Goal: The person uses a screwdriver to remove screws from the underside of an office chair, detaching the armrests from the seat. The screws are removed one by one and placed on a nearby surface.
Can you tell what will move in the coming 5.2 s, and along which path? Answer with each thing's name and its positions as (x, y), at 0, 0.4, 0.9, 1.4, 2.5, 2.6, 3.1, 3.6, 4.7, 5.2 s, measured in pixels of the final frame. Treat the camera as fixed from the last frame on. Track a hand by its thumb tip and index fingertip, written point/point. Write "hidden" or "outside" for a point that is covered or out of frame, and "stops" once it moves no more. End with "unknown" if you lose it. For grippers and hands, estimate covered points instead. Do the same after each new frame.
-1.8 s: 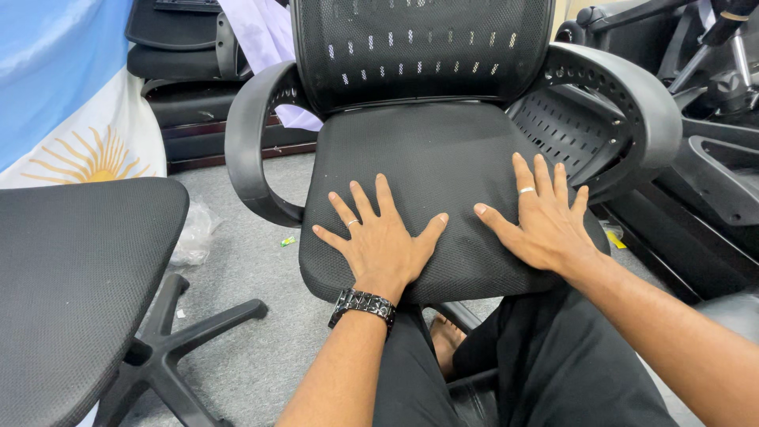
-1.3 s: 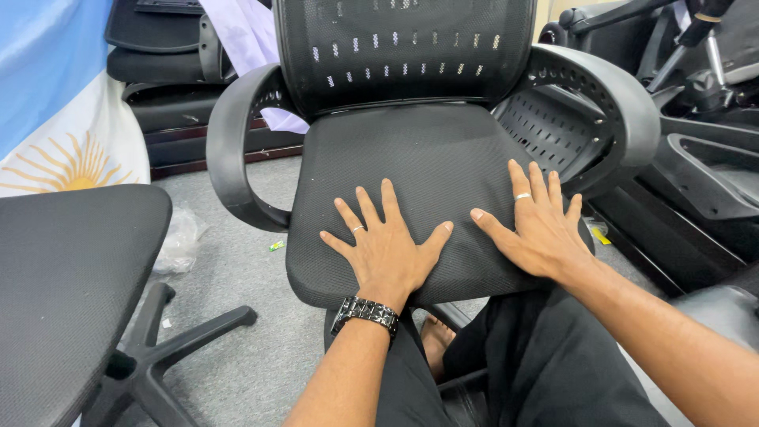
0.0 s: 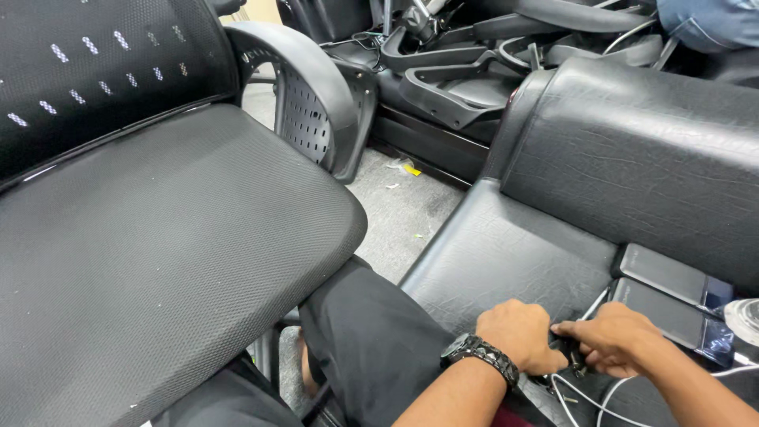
black mesh office chair with armrests: (136, 196) (136, 196) (136, 196) (136, 196) (156, 195) (164, 188) (147, 158) (170, 156) (182, 173) (182, 180)
black-handled screwdriver: (569, 349) (576, 286) (495, 272) (320, 297) (357, 132) (349, 140) (287, 155) (317, 174) (309, 191) (294, 221)
left hand: (560, 363)/(536, 341) (567, 299)/(540, 289) (430, 184)/(451, 191) (259, 201)/(289, 195) (164, 350)/(43, 417) (156, 336)/(37, 396) (250, 281)/(172, 278) (246, 243)/(198, 221) (191, 272)/(138, 261) (242, 268)/(219, 266)
right hand: (556, 324)/(588, 351) (564, 275)/(565, 291) (516, 250)/(484, 280) (366, 265)/(379, 305) (368, 128)/(391, 143) (358, 131)/(383, 144) (319, 142)/(336, 149) (350, 131)/(354, 157) (332, 159)/(335, 173) (315, 193)/(323, 201)

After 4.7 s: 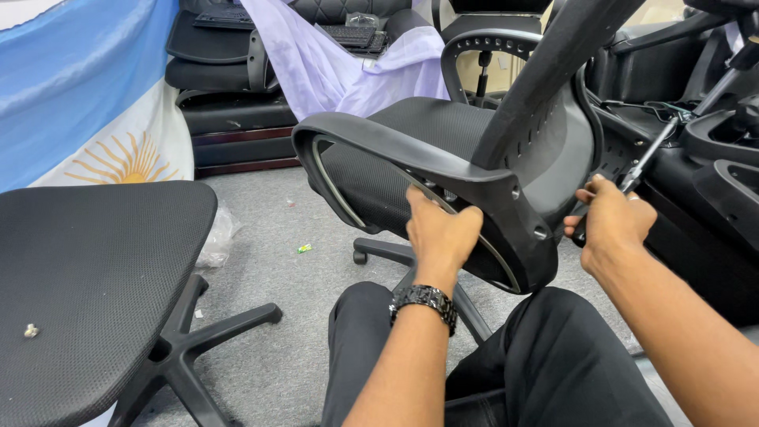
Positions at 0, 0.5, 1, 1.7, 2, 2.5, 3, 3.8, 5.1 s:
black mesh office chair with armrests: (474, 142) (471, 148) (456, 143) (445, 139) stops
black-handled screwdriver: (626, 184) (584, 206) (556, 206) (548, 206) (546, 249) (530, 273) (528, 275) (520, 278) (515, 270)
left hand: (473, 210)/(431, 189) (515, 223)/(483, 217) (485, 215)/(461, 211) (419, 189)/(415, 211) (429, 171)/(412, 185) (437, 179)/(416, 183) stops
right hand: (599, 176)/(593, 189) (562, 199)/(564, 209) (523, 201)/(540, 215) (553, 195)/(545, 215) (550, 248)/(548, 275) (531, 270)/(545, 305) (528, 266)/(526, 294) (525, 274)/(539, 311) (514, 278)/(520, 289)

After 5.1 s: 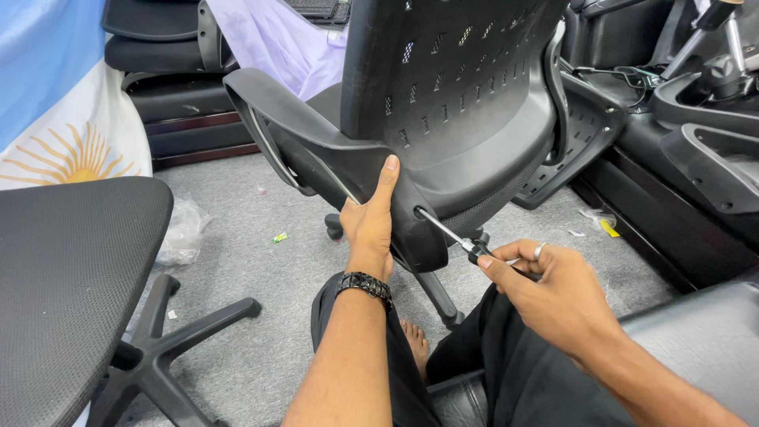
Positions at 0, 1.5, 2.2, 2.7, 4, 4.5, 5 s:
black-handled screwdriver: (480, 251) (478, 252) (480, 241) (490, 251) (492, 246) (494, 243) (498, 251)
left hand: (395, 162)/(379, 171) (425, 195)/(388, 199) (426, 192)/(383, 202) stops
right hand: (479, 260)/(487, 270) (479, 253)/(481, 261) (481, 254)/(495, 241) (501, 237)/(482, 263) (482, 249)/(494, 271) (490, 247)/(504, 267) (502, 239)/(494, 260)

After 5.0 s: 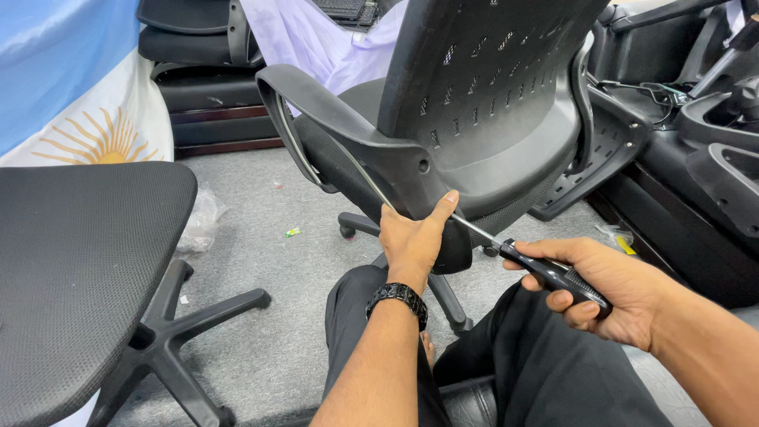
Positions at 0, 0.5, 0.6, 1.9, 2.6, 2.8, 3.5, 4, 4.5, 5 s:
black-handled screwdriver: (522, 257) (519, 243) (523, 247) (519, 250) (519, 244) (522, 244) (529, 246) (535, 241) stops
left hand: (456, 195)/(405, 205) (454, 195)/(408, 203) (454, 196)/(409, 204) (456, 195)/(406, 205) (459, 192)/(408, 205) (462, 193)/(414, 202) (464, 194)/(417, 204) (462, 203)/(421, 205) (459, 196)/(426, 202) (439, 185)/(408, 202)
right hand: (527, 246)/(517, 267) (517, 241)/(531, 258) (521, 237)/(528, 268) (514, 262)/(535, 249) (514, 247)/(538, 248) (526, 243)/(550, 265) (520, 259)/(545, 266) (537, 240)/(550, 262) (545, 228)/(560, 263) (542, 231)/(552, 265)

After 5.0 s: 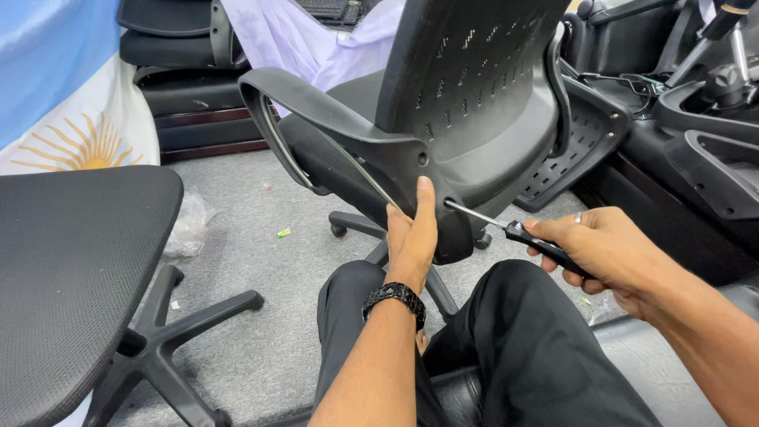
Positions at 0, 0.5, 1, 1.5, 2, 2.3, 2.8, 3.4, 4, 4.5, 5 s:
left hand: (427, 181)/(396, 199) (422, 179)/(410, 194) (423, 180)/(413, 194) (424, 181)/(412, 200) stops
right hand: (529, 224)/(540, 256) (527, 234)/(537, 262) (517, 244)/(544, 258) (521, 240)/(541, 260) (525, 238)/(548, 263) (521, 234)/(535, 260) (520, 244)/(539, 266) (534, 230)/(540, 254) stops

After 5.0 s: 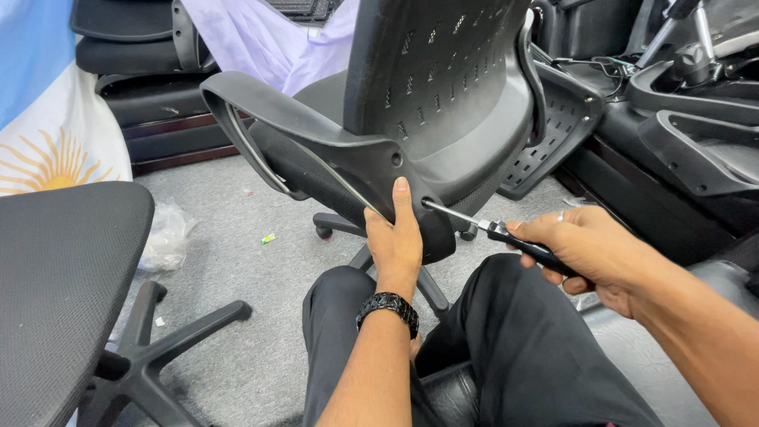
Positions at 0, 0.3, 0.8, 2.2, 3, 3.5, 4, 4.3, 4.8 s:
left hand: (402, 181)/(391, 202) (401, 181)/(391, 203) (402, 180)/(385, 199) (404, 180)/(383, 203) (405, 183)/(386, 208) (407, 184)/(384, 211) (407, 181)/(375, 211) (405, 180)/(374, 212) (402, 185)/(366, 219)

